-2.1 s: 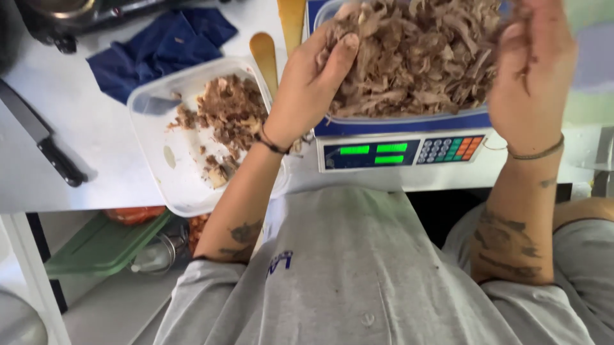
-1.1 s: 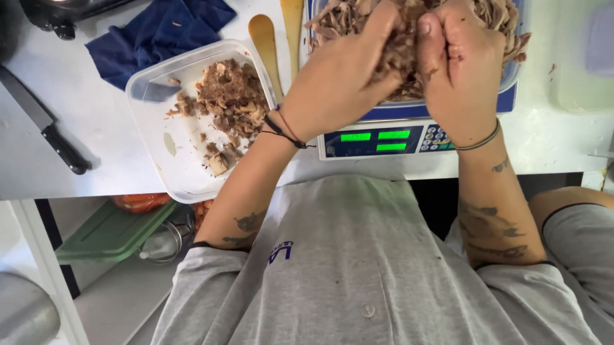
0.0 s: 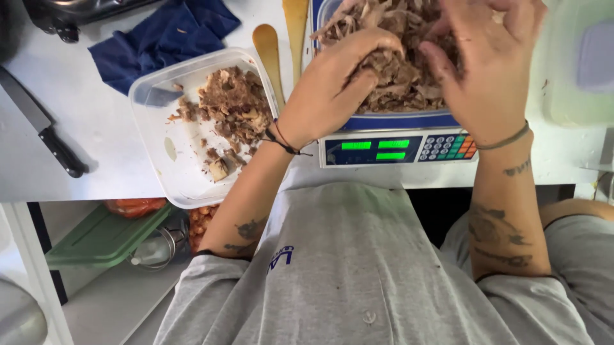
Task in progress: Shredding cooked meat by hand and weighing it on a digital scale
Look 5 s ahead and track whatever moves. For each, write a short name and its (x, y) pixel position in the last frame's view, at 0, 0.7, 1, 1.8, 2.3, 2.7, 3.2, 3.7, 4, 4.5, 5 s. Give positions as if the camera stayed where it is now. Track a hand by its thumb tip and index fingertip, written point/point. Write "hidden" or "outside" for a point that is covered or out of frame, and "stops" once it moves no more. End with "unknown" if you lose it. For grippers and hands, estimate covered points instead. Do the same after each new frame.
piece of cooked meat: (381, 65) (335, 24) (360, 29) (390, 47) (397, 36) (431, 52) (406, 34) (373, 38) (369, 52) (396, 58) (389, 56)
left hand: (364, 72)/(397, 50) (337, 20)/(348, 33) (365, 53)/(374, 20) (396, 59)/(410, 45) (409, 53)/(421, 15) (455, 55)/(451, 35) (404, 44)/outside (370, 64)/outside (360, 63)/(390, 23) (390, 79)/(389, 58) (407, 75)/(400, 45)
right hand: (424, 32)/outside (548, 14)/(523, 16) (491, 22)/outside (454, 41)/(434, 38) (489, 29)/(475, 58) (475, 49)/(476, 61) (488, 34)/(493, 8) (488, 11)/(475, 17) (393, 73)/(390, 56) (420, 57)/(415, 46) (422, 43)/(413, 43)

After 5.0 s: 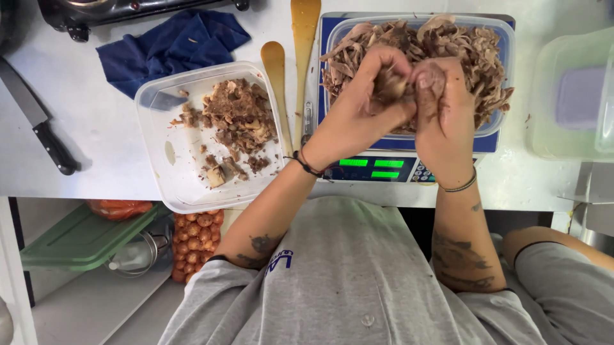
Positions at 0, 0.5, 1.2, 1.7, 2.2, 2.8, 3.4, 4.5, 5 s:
piece of cooked meat: (395, 84) (376, 73) (405, 88) (431, 94) (428, 75) (379, 85) (383, 70) (402, 96) (407, 96)
left hand: (410, 103)/(407, 76) (375, 68)/(373, 69) (390, 83)/(382, 74) (365, 101)/(383, 81) (392, 104)/(406, 110) (372, 92)/(385, 86) (384, 85)/(394, 46) (371, 90)/(384, 96) (385, 97)/(390, 90)
right hand: (425, 76)/(416, 75) (449, 95)/(483, 23) (422, 112)/(430, 87) (466, 74)/(453, 82) (464, 57)/(452, 44) (519, 37)/(522, 40) (464, 86)/(462, 70) (403, 110)/(405, 86) (418, 106)/(422, 96)

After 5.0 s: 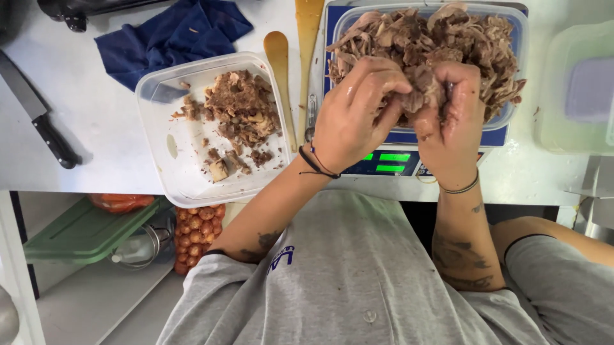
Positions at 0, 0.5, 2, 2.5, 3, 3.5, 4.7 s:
piece of cooked meat: (420, 88) (428, 86) (415, 90) (425, 91) (418, 88) (470, 80) (466, 49)
left hand: (397, 89)/(403, 82) (415, 100)/(427, 69) (393, 87)/(413, 74) (389, 86)/(402, 50) (407, 101)/(412, 90) (420, 78)/(405, 35) (437, 97)/(448, 55)
right hand: (430, 99)/(435, 88) (436, 92)/(441, 94) (437, 100)/(423, 91) (459, 85)/(437, 87) (431, 93)/(427, 87) (468, 82)/(486, 70) (494, 70)/(481, 34)

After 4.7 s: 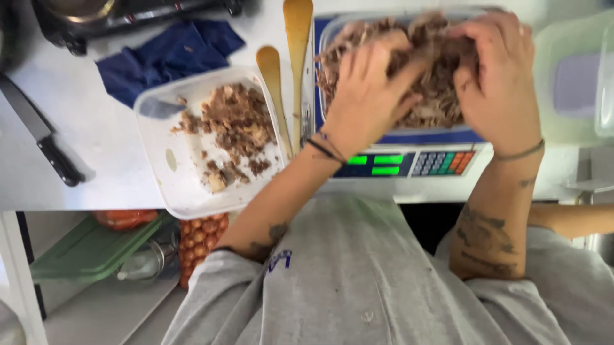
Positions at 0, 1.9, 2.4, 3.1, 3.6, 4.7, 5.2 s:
left hand: (421, 95)/(427, 55) (217, 142)/(219, 130) (338, 268)/(349, 258) outside outside outside outside
right hand: (471, 66)/(456, 33) (339, 117)/(322, 89) (352, 280)/(354, 265) outside outside outside outside

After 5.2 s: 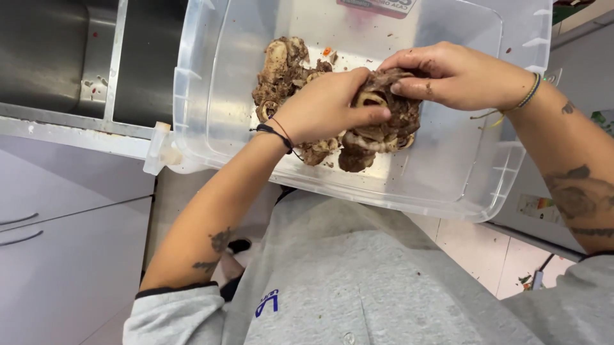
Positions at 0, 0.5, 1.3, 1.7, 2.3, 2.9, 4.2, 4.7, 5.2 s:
large chunk of cooked shank meat: (386, 110) (383, 94) (391, 59) (370, 85) (382, 113) (395, 79) (405, 58) (415, 57) (397, 77)
left hand: (387, 115)/(361, 102) (376, 87)/(349, 93) (351, 71)/(343, 67) (349, 81)/(354, 63) (359, 95)/(375, 68) (374, 80)/(370, 51) (325, 49)/(324, 29) (316, 39)/(312, 3) (379, 72)/(358, 66)
right hand: (399, 87)/(375, 79) (386, 67)/(384, 52) (411, 30)/(414, 14) (369, 106)/(360, 61) (405, 116)/(377, 95) (410, 82)/(399, 63) (427, 64)/(419, 37) (431, 58)/(422, 35) (404, 87)/(389, 60)

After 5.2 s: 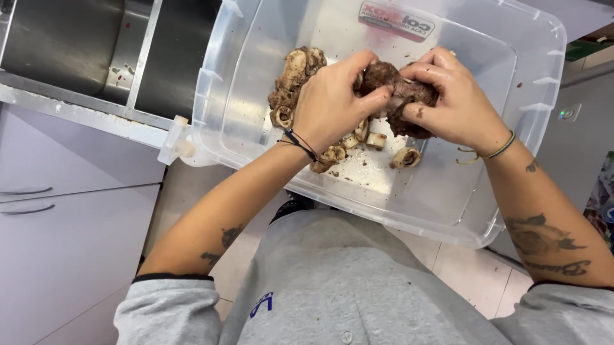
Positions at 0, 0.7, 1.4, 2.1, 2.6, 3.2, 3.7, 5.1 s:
large chunk of cooked shank meat: (403, 98) (407, 104) (403, 109) (409, 107) (404, 107) (411, 107) (411, 111) (369, 132)
left hand: (386, 91)/(367, 84) (374, 86)/(386, 74) (362, 79)/(362, 60) (344, 65)/(330, 83) (336, 51)/(332, 70) (366, 73)/(369, 79) (358, 98)/(363, 86) (362, 143)/(366, 91)
right hand: (410, 108)/(398, 81) (424, 111)/(403, 90) (418, 112)/(402, 92) (427, 113)/(412, 91) (426, 113)/(409, 90) (433, 107)/(416, 86) (440, 112)/(418, 95) (367, 127)/(370, 123)

